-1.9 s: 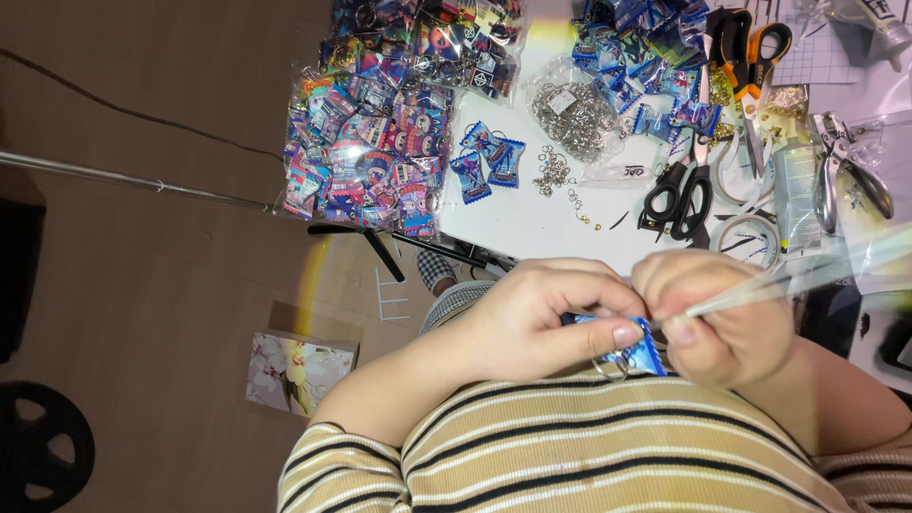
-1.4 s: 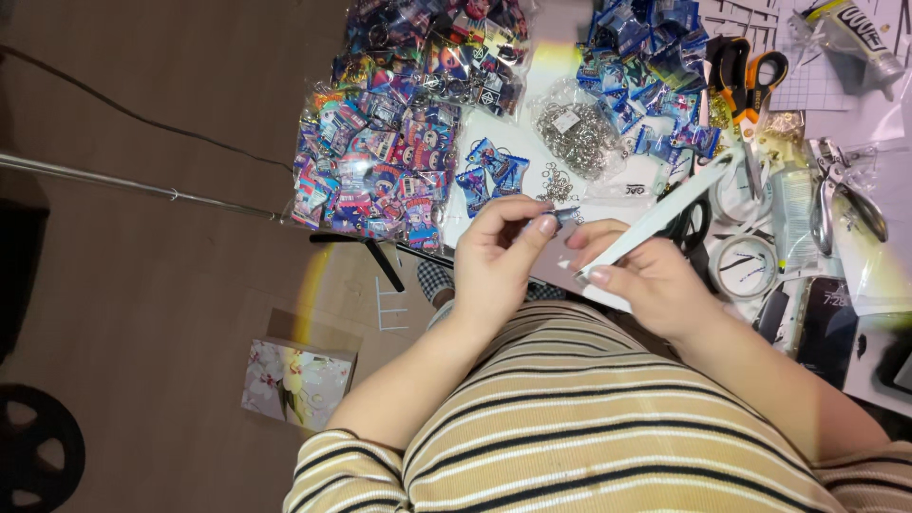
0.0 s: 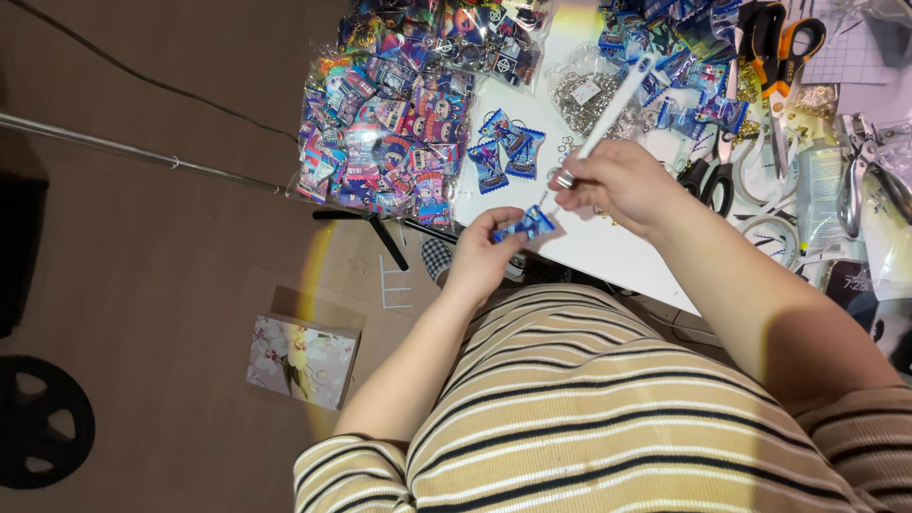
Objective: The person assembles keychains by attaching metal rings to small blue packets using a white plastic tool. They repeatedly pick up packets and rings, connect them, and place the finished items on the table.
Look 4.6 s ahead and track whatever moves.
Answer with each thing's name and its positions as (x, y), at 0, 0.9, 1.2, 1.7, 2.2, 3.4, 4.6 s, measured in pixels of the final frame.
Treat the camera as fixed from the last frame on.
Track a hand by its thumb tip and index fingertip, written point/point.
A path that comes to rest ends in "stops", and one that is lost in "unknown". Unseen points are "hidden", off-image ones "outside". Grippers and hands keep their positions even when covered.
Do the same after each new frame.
white plastic tweezer tool: (610, 117) (652, 122) (681, 147) (687, 135) stops
small blue packet: (524, 225) (495, 186) stops
small blue packet: hidden hidden hidden (684, 108) (663, 128) (551, 230) (558, 233)
left hand: (522, 235)/(518, 211) (507, 211)/(485, 182) (512, 224)/(497, 192) (527, 231)/(522, 209) (552, 230)/(550, 214) (549, 227)/(547, 209) (572, 180)/(573, 172)
right hand: (573, 165)/(561, 176) (631, 179)/(639, 176) (654, 205)/(670, 216) (680, 143)/(693, 120) (659, 146)/(675, 125) (627, 150)/(629, 147) (636, 165)/(637, 154)

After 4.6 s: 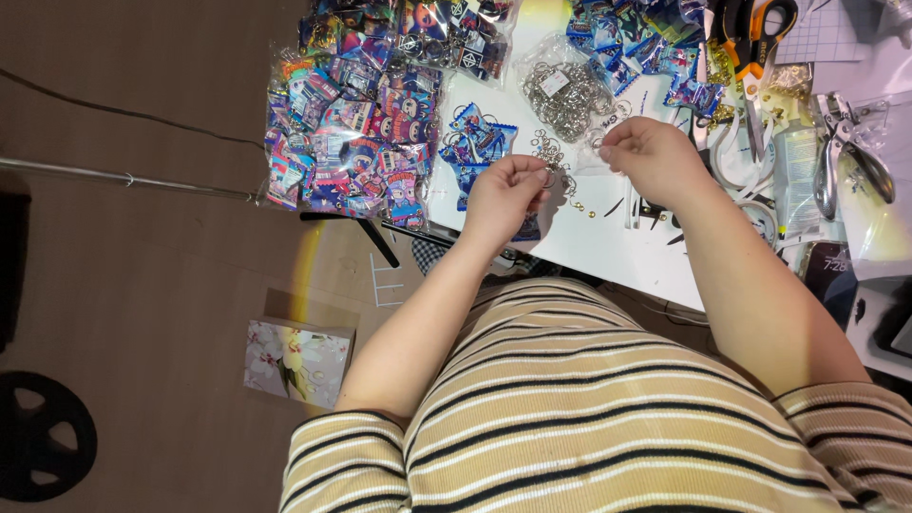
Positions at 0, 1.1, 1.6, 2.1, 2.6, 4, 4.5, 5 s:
metal key ring with chain: (598, 147) (576, 205) (597, 187) (601, 179) (636, 180) (582, 193) (582, 199) (591, 211)
left hand: (542, 176)/(544, 167) (563, 195)/(565, 179) (561, 196)/(561, 196) (555, 175)/(556, 171) (564, 170)/(564, 175) (569, 185)/(576, 176) (576, 183)/(581, 175) (580, 206)/(585, 194)
right hand: (608, 156)/(608, 145) (570, 195)/(564, 190) (574, 202)/(570, 188) (604, 179)/(603, 170) (635, 179)/(637, 175) (591, 177)/(588, 181) (586, 186)/(584, 187) (587, 200)/(593, 206)

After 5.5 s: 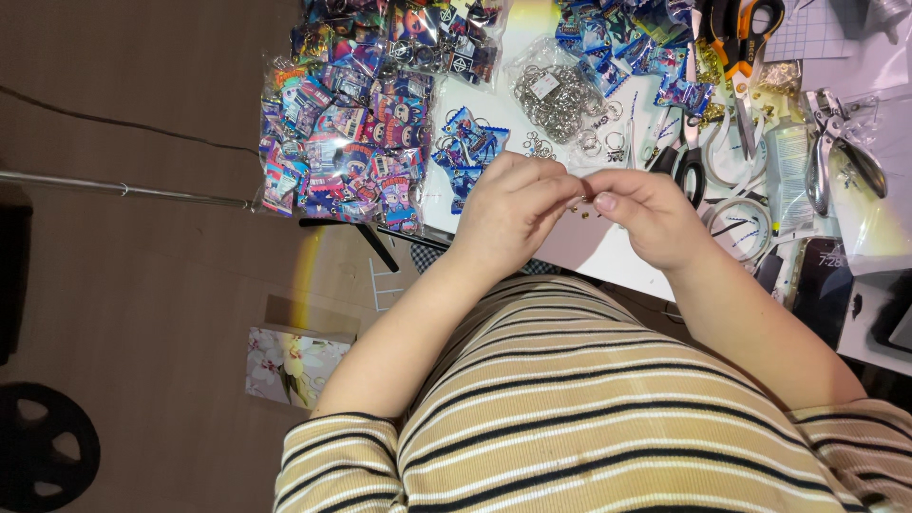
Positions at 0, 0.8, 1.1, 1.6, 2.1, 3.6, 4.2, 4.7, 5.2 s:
small blue packet: hidden hidden hidden hidden hidden hidden (521, 211) (537, 210) (553, 207)
metal key ring with chain: (584, 204) (580, 224) (585, 207) (598, 237) (605, 233) (580, 207) (567, 206) (552, 208) hidden
left hand: (574, 194)/(583, 187) (577, 210)/(583, 205) (571, 198)/(575, 192) (575, 203)/(579, 199) (576, 205)/(580, 207) (566, 204)/(570, 196) (526, 216)/(512, 204) (542, 216)/(537, 197) (555, 213)/(550, 200)
right hand: (597, 194)/(575, 200) (592, 217)/(589, 215) (599, 192)/(584, 204) (596, 214)/(576, 222) (590, 211)/(584, 222) (590, 199)/(589, 199) (568, 202)/(567, 196) (554, 208)/(550, 199) (560, 202)/(561, 198)

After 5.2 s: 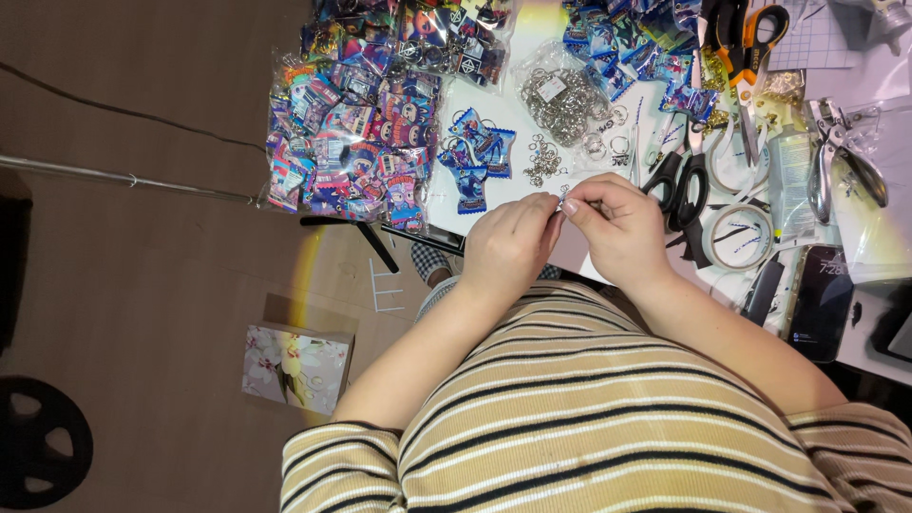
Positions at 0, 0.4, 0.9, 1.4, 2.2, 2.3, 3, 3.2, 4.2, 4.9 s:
white plastic tweezer tool: (637, 147) (637, 147) (637, 147) (637, 147) (637, 147) (637, 147) (727, 97) (774, 55) (747, 341) (752, 313)
small blue packet: (559, 207) (563, 199) (572, 200) (572, 192) (569, 236) (543, 243) (549, 254) (569, 253) (568, 283) (570, 303)
metal key ring with chain: hidden hidden hidden hidden (583, 239) (579, 242) (546, 265) (571, 262) (571, 289) (562, 308)
left hand: (561, 213)/(556, 199) (562, 215)/(557, 203) (566, 216)/(569, 203) (572, 214)/(577, 207) (571, 235)/(576, 221) (542, 244)/(542, 230) (547, 252)/(548, 236) (569, 251)/(574, 235) (568, 280)/(575, 264) (568, 290)/(579, 278)
right hand: (566, 202)/(567, 198) (573, 204)/(572, 206) (587, 204)/(591, 212) (589, 209)/(594, 215) (671, 134)/(670, 125) (665, 137)/(666, 129) (695, 134)/(694, 127) (693, 146)/(722, 120) (631, 305)/(671, 294) (612, 306)/(633, 275)

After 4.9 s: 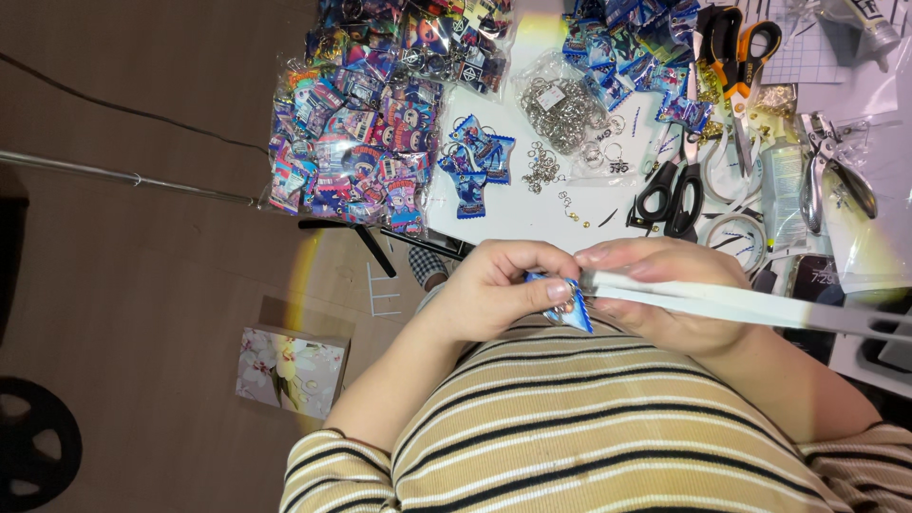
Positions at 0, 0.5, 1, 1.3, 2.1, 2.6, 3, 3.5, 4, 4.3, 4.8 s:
white plastic tweezer tool: (741, 304) (757, 283) (757, 328) (764, 331) (751, 396) (777, 334) (777, 342) (782, 344) (766, 353) (772, 354) (746, 381)
small blue packet: (567, 305) (571, 323) (575, 328) (577, 333) (587, 320) (583, 327) (581, 333) (585, 336) (588, 337) (596, 330) (608, 271)
metal key ring with chain: (559, 309) (559, 325) (566, 332) (569, 336) (576, 321) (575, 327) (572, 333) (577, 336) (579, 338) (572, 306) (561, 260)
left hand: (565, 291)/(576, 280) (577, 306)/(589, 303) (580, 317)/(596, 310) (583, 319)/(600, 316) (596, 300)/(605, 295) (591, 311)/(603, 300) (591, 319)/(603, 309) (596, 321)/(608, 313) (595, 327)/(611, 317) (606, 319)/(619, 308) (612, 266)/(605, 259)
right hand: (608, 307)/(629, 277) (610, 328)/(615, 289) (616, 335)/(622, 307) (618, 336)/(628, 313) (621, 326)/(640, 311) (628, 333)/(641, 303) (633, 334)/(636, 313) (634, 335)/(638, 319) (630, 343)/(630, 316) (638, 335)/(640, 311) (615, 284)/(631, 277)

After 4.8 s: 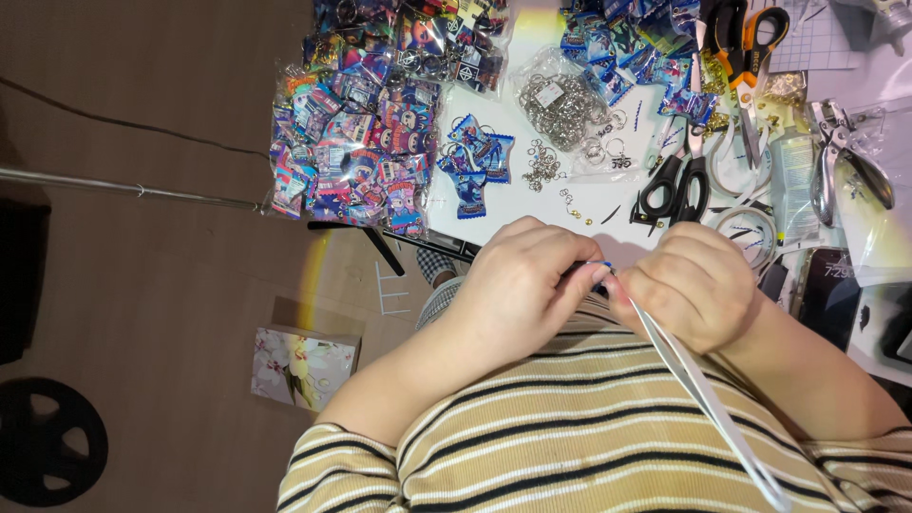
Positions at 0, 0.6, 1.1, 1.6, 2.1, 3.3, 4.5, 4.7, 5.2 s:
white plastic tweezer tool: (705, 399) (702, 238) (652, 230) (640, 250) (664, 245) (553, 109) (628, 150) (628, 160) (623, 174)
small blue packet: (600, 274) (550, 207) (542, 211) (541, 219) (529, 220) (488, 209) (487, 196) stops
metal key ring with chain: (556, 261) (544, 212) (548, 206) (544, 210) (531, 211) hidden hidden hidden hidden
left hand: (604, 268)/(597, 261) (538, 194)/(537, 187) (553, 223)/(537, 193) (524, 207)/(522, 204) (520, 222)/(509, 211) (467, 207)/(483, 207) (490, 236)/(494, 218) (485, 231)/(488, 215) (517, 230)/(521, 217)
right hand: (608, 286)/(624, 279) (581, 245)/(582, 231) (558, 253)/(556, 242) (549, 272)/(550, 256) (559, 269)/(560, 253) (511, 127)/(501, 144) (611, 197)/(631, 211) (607, 191)/(625, 206) (667, 129)/(676, 94)

